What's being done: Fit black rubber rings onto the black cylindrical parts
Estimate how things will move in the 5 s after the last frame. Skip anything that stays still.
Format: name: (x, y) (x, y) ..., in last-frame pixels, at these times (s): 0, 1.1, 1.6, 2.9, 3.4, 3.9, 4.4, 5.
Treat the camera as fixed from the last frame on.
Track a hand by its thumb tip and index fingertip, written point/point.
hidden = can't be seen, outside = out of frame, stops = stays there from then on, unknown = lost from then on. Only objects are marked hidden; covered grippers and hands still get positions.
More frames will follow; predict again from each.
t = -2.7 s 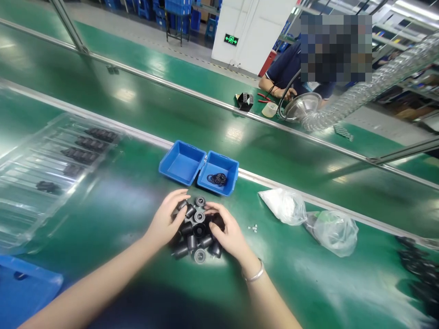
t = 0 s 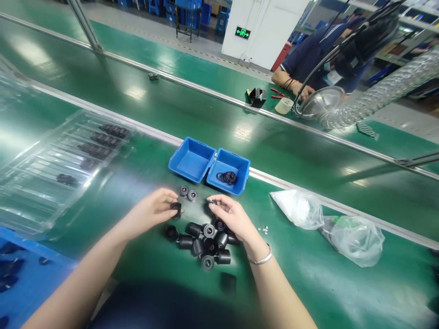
black cylindrical part: (176, 209) (173, 188) stops
black cylindrical part: (212, 204) (201, 197) stops
black cylindrical part: (171, 233) (171, 233) (170, 230) (164, 196) stops
black cylindrical part: hidden (190, 228) (191, 229) (175, 201) stops
black cylindrical part: hidden hidden hidden (181, 236) (183, 232) (179, 224) (186, 218) (187, 214)
black cylindrical part: hidden hidden hidden hidden (206, 242) (207, 238) (209, 220) (207, 214)
left hand: (178, 212)/(177, 200) (171, 197)/(173, 184) (172, 232)/(179, 226) (161, 211)/(163, 204) (183, 237)/(190, 232) (181, 230)/(185, 222) (184, 224)/(191, 211) (185, 220)/(191, 209)
right hand: (209, 205)/(207, 200) (205, 205)/(204, 192) (188, 237)/(192, 226) (201, 214)/(198, 206) (203, 246)/(197, 231) (206, 246)/(198, 232) (212, 224)/(208, 213) (206, 220)/(204, 206)

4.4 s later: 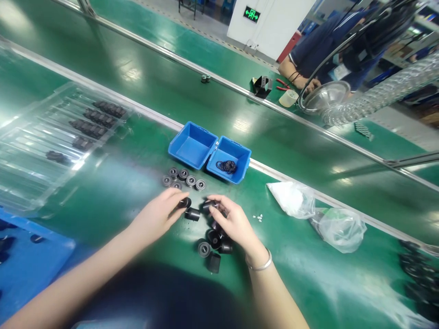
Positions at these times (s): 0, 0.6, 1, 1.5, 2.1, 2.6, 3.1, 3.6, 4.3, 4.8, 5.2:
black cylindrical part: (185, 203) (186, 199) (184, 189) stops
black cylindrical part: (208, 206) (206, 201) (193, 195) stops
black cylindrical part: hidden hidden hidden hidden (208, 205) (224, 193) (211, 189) stops
black cylindrical part: (204, 248) (204, 248) (204, 248) (204, 248) (204, 248) (206, 245) (195, 224) (201, 217) (206, 201) stops
black cylindrical part: hidden hidden hidden hidden hidden hidden hidden hidden hidden (188, 218) (150, 198)
left hand: (184, 208)/(191, 197) (185, 204)/(191, 195) (180, 197)/(183, 183) (187, 198)/(190, 171) (189, 222)/(191, 203) (204, 258)/(211, 244) (198, 233)/(200, 223) (200, 220)/(204, 211) (206, 224)/(209, 207) (189, 214)/(191, 208) (154, 203)/(154, 190)
right hand: (211, 209)/(208, 199) (205, 205)/(204, 192) (197, 204)/(198, 187) (195, 207)/(203, 181) (206, 212)/(207, 204) (229, 188)/(223, 188) (211, 196)/(210, 181) (210, 230)/(211, 211) (210, 234)/(209, 209) (217, 228)/(221, 215) (213, 228)/(216, 210)

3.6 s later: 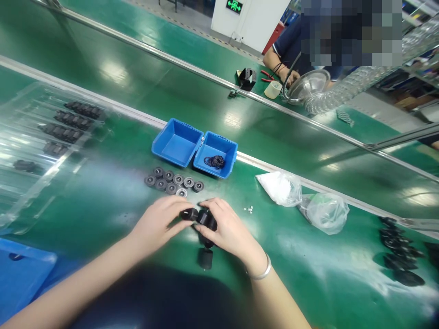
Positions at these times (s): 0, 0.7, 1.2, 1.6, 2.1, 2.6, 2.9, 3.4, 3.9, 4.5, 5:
black cylindrical part: (190, 215) (195, 198) stops
black cylindrical part: hidden hidden (175, 217) (135, 201) (138, 193) (138, 192) (138, 190) (142, 187) stops
black cylindrical part: hidden hidden hidden (213, 220) (211, 214) (165, 213) (152, 199) (152, 194) stops
black cylindrical part: hidden hidden hidden hidden hidden (161, 204) (161, 204) (198, 180) (211, 186) (217, 193) (203, 194)
left hand: (188, 218)/(192, 208) (194, 221)/(197, 203) (175, 213)/(178, 206) (139, 205)/(139, 192) (141, 203)/(139, 188) (140, 204)/(139, 186) (140, 203)/(141, 185) (151, 200)/(145, 179) stops
right hand: (199, 226)/(200, 208) (199, 231)/(196, 205) (207, 224)/(211, 211) (203, 224)/(205, 206) (210, 210)/(208, 201) (157, 221)/(156, 209) (151, 209)/(143, 197) (214, 191)/(209, 180) (215, 189)/(213, 181) (223, 196)/(215, 188) (214, 190)/(205, 186)

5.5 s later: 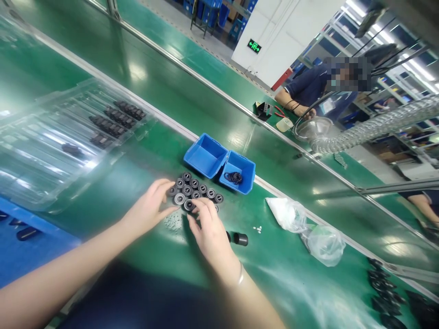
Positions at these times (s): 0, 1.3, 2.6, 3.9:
black cylindrical part: hidden (214, 233) (199, 212) (199, 212)
black cylindrical part: (241, 239) (241, 239) (230, 232) (214, 219)
left hand: (177, 204)/(177, 185) (177, 204)/(176, 185) (178, 205)/(176, 184) (188, 244)/(198, 229)
right hand: (193, 216)/(190, 201) (208, 238)/(212, 232) (225, 236)/(227, 225) (221, 250)/(220, 236)

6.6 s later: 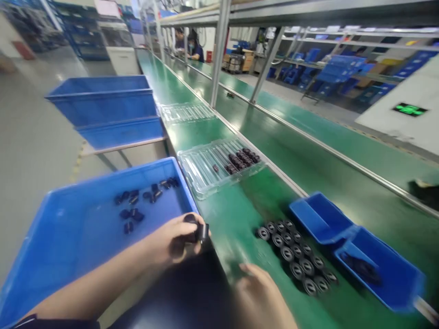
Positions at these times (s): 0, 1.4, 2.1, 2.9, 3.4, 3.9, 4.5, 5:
black cylindrical part: (195, 230) (249, 267) (275, 264) (278, 261) stops
black cylindrical part: hidden hidden (253, 285) (263, 291) (292, 294) (288, 277) stops
black cylindrical part: hidden hidden hidden hidden (253, 286) (268, 309) (314, 313) (314, 324)
left hand: (196, 226)/(202, 224) (256, 253)/(261, 277) (262, 283)/(262, 284) (271, 292)/(262, 306) (267, 300)/(271, 285) outside/(272, 291) (272, 309)/(270, 298) (268, 306)/(267, 302)
right hand: (241, 289)/(241, 264) (268, 282)/(269, 257) (277, 274)/(278, 258) (260, 306)/(260, 282) (287, 298)/(289, 285) (280, 328)/(272, 293) (309, 320)/(312, 305) (315, 322)/(317, 317)

